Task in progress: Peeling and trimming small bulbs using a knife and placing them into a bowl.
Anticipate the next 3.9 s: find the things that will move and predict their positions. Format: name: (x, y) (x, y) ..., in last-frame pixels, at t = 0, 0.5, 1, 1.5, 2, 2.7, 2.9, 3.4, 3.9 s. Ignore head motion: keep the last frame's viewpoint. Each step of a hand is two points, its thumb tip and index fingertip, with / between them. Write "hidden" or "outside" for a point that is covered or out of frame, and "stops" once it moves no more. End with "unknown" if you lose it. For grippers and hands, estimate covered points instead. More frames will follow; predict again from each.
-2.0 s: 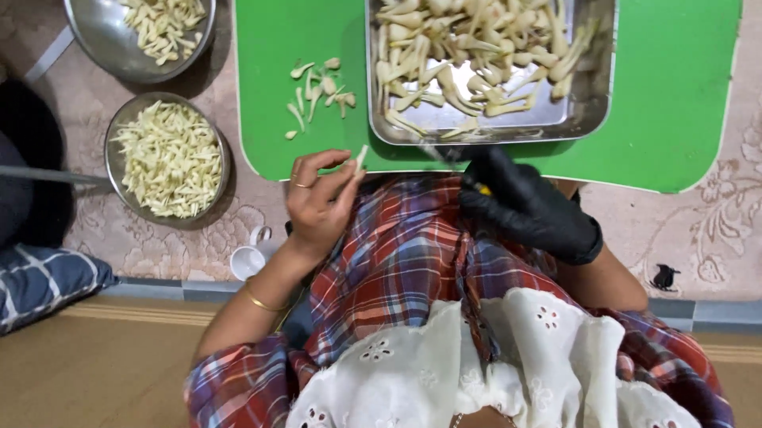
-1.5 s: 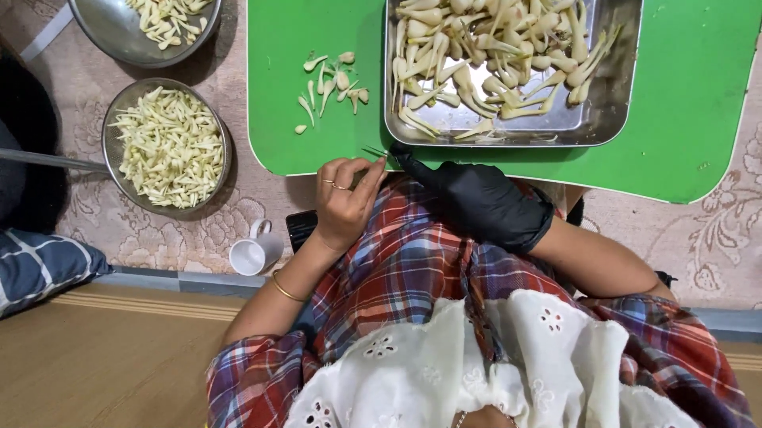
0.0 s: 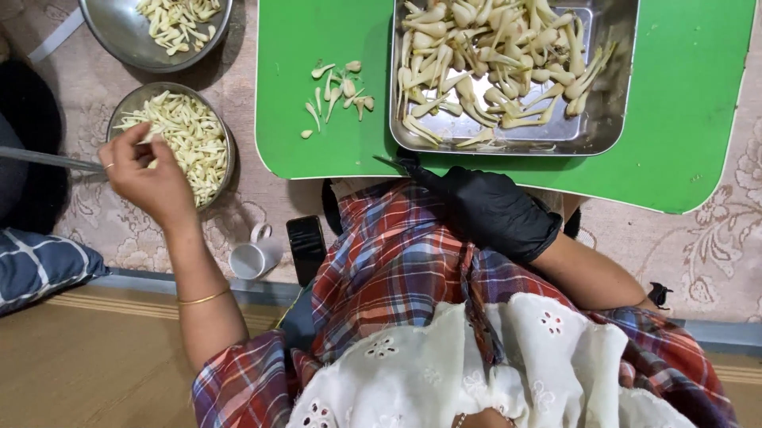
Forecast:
small knife with yellow handle: (400, 166) (407, 161) (522, 137) (573, 129) (539, 128) (517, 128) (529, 118) (528, 147) (515, 157)
slender pale bulb with stem: (313, 113) (313, 113) (319, 113) (316, 107) (506, 115) (498, 112) (504, 110) (507, 134) (499, 141)
left hand: (152, 140)/(150, 127) (261, 114)/(257, 112) (326, 139)/(323, 119) (314, 110)/(309, 101) (513, 121)/(521, 83) (507, 118)/(519, 97) (512, 126)/(517, 98) (502, 148)/(504, 122) (489, 160)/(495, 136)
right hand: (436, 205)/(405, 161) (453, 212)/(425, 175) (504, 177)/(501, 133) (562, 146)/(590, 87) (533, 172)/(538, 125) (519, 159)/(521, 125) (527, 144)/(527, 110) (528, 175)/(520, 132) (523, 182)/(519, 141)

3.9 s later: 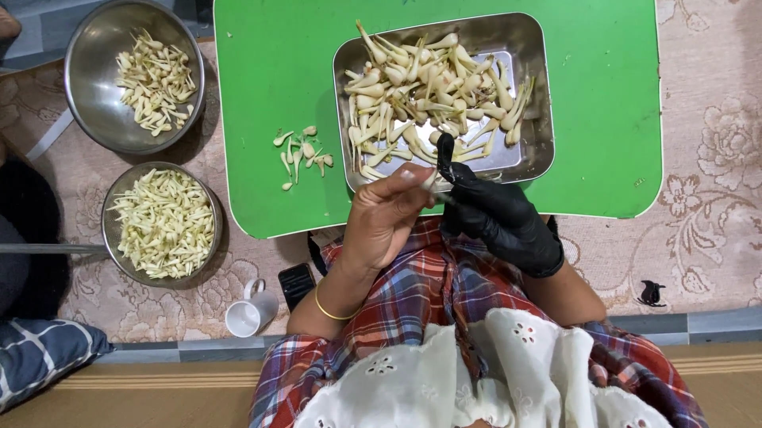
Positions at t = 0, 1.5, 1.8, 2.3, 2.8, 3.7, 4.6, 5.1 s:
small knife with yellow handle: (443, 194) (490, 160) (491, 158) (498, 163) (456, 187) (444, 204) (461, 199) (453, 186)
slender pale bulb with stem: (430, 181) (439, 180) (439, 182) (437, 179) (441, 184) (440, 189) (439, 194) (431, 184)
left hand: (423, 199)/(425, 177) (432, 195)/(438, 172) (434, 197)/(440, 174) (424, 191)/(434, 171) (435, 193)/(437, 178) (427, 202)/(441, 182) (438, 203)/(441, 178) (424, 187)/(433, 173)
right hand: (453, 214)/(444, 179) (487, 203)/(481, 160) (490, 194)/(485, 161) (492, 194)/(491, 164) (466, 211)/(456, 186) (469, 217)/(463, 174) (478, 206)/(466, 170) (464, 205)/(455, 176)

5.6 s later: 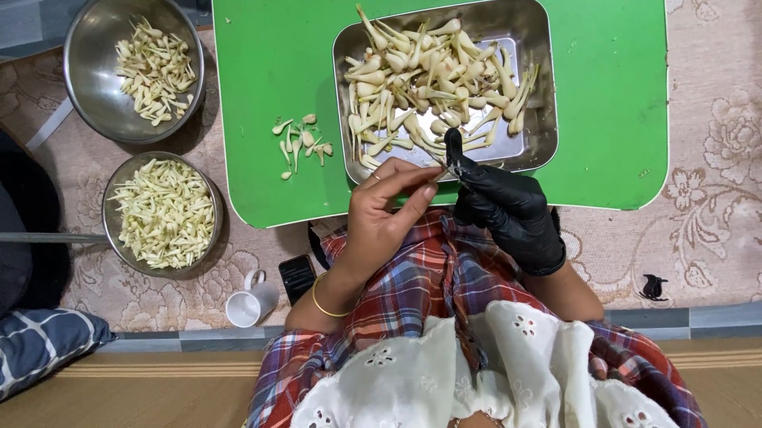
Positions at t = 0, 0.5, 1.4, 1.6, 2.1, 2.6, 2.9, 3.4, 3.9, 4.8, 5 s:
small knife with yellow handle: (460, 180) (424, 192) (477, 185) (448, 202) (446, 188) (444, 188) (438, 202) (433, 204) (435, 201) (453, 180) (458, 189)
slender pale bulb with stem: (438, 176) (408, 173) (443, 185) (444, 191) (434, 185) (426, 179) (431, 183) (428, 181) (431, 181) (439, 182) (429, 181)
left hand: (436, 189)/(440, 168) (413, 182)/(413, 158) (441, 197)/(448, 175) (441, 206)/(449, 185) (435, 194)/(439, 179) (429, 187)/(425, 180) (426, 185)/(428, 181) (431, 192)/(431, 180) (425, 198)/(425, 176) (434, 198)/(440, 180) (420, 194)/(429, 174)
right hand: (461, 199)/(453, 171) (435, 219)/(426, 193) (485, 211)/(476, 171) (456, 220)/(446, 184) (451, 216)/(443, 179) (456, 214)/(444, 185) (446, 220)/(436, 178) (444, 227)/(436, 185) (449, 224)/(443, 183) (466, 208)/(454, 174) (463, 215)/(459, 175)

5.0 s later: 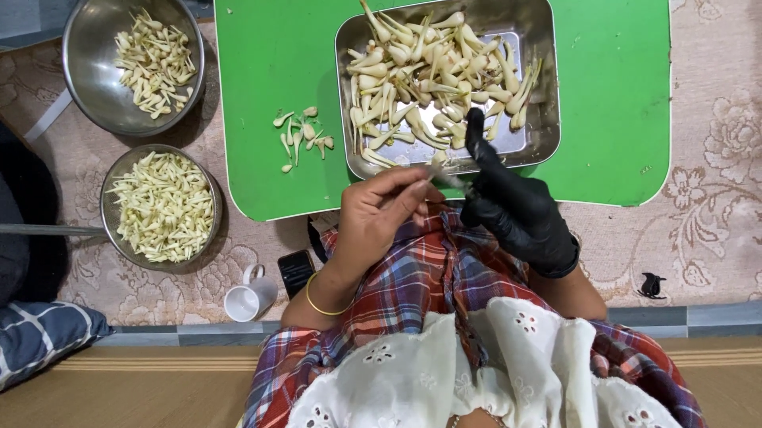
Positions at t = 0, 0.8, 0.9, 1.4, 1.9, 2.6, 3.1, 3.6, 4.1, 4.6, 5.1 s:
small knife with yellow handle: (460, 184) (466, 180) (456, 191) (441, 201) (446, 195) (449, 199) (446, 198) (454, 192) (449, 192) (437, 195) (443, 183)
slender pale bulb with stem: (431, 176) (434, 174) (436, 172) (439, 186) (445, 180) (447, 179) (442, 178) (444, 182) (443, 179) (437, 181) (434, 174)
right hand: (464, 211)/(461, 171) (465, 201)/(462, 165) (459, 212)/(461, 173) (450, 214)/(446, 153) (457, 215)/(452, 168) (460, 218)/(463, 183) (467, 215)/(466, 186) (460, 215)/(456, 179) (461, 210)/(454, 174) (435, 212)/(435, 172) (464, 208)/(456, 175)

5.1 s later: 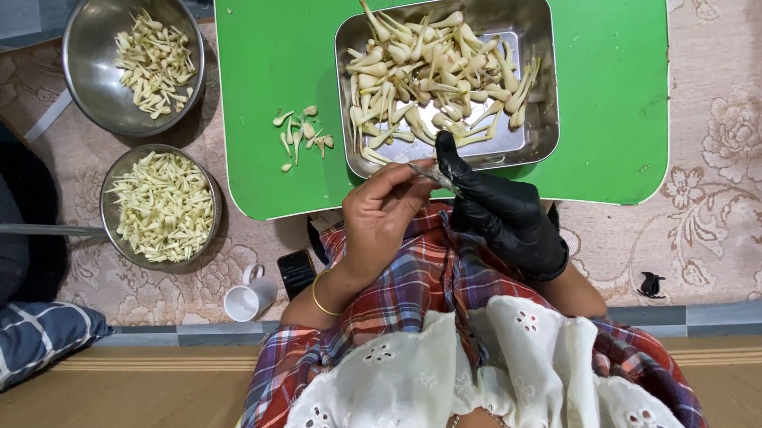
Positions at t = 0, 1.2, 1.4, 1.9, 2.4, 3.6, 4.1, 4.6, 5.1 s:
small knife with yellow handle: (443, 182) (447, 199) (479, 182) (439, 203) (440, 194) (454, 185) (457, 178) (447, 192) (439, 194)
slender pale bulb with stem: (433, 172) (435, 192) (431, 194) (432, 194) (434, 188) (439, 190) (433, 182) (425, 183) (419, 182)
left hand: (432, 186)/(432, 163) (435, 199)/(430, 183) (435, 204)/(428, 188) (430, 208)/(421, 199) (434, 202)/(423, 195) (435, 193)/(437, 184) (426, 181)/(438, 172) (424, 190)/(425, 177) (406, 177)/(408, 167)
right hand: (463, 206)/(456, 173) (466, 217)/(446, 191) (487, 210)/(468, 178) (457, 220)/(446, 191) (451, 214)/(443, 183) (468, 211)/(453, 183) (464, 205)/(453, 182) (451, 208)/(441, 175) (453, 213)/(440, 188)

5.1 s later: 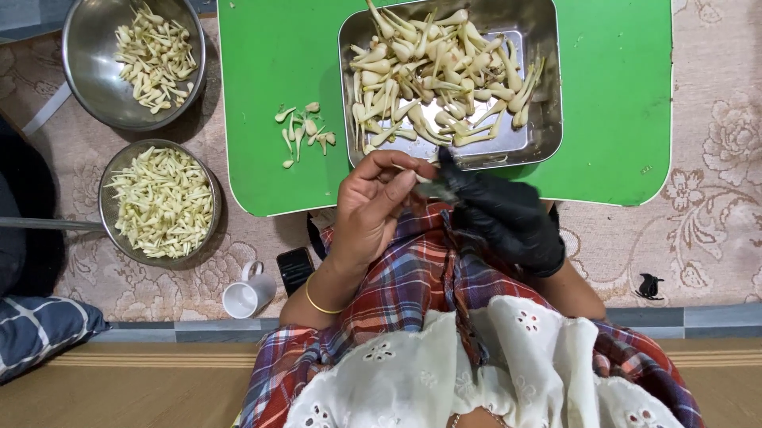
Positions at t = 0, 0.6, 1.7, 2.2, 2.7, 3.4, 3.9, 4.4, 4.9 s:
small knife with yellow handle: (443, 193) (445, 189) (496, 151) (511, 153) (500, 159) (487, 156) (467, 165) (441, 171) (376, 185)
slender pale bulb with stem: (423, 180) (440, 187) (431, 178) (430, 175) (440, 180) (417, 155) (442, 167) (357, 162) (347, 185)
left hand: (410, 175)/(412, 165) (440, 191)/(423, 133) (432, 186)/(392, 127) (428, 183)/(394, 130) (435, 186)/(415, 136) (421, 154)/(415, 129) (443, 174)/(440, 149) (357, 172)/(357, 160) (346, 197)/(349, 190)
right hand: (456, 211)/(444, 186) (454, 204)/(443, 170) (485, 183)/(483, 150) (501, 177)/(501, 144) (500, 186)/(495, 164) (493, 168)/(481, 144) (476, 181)/(463, 156) (446, 202)/(437, 154) (416, 217)/(377, 170)

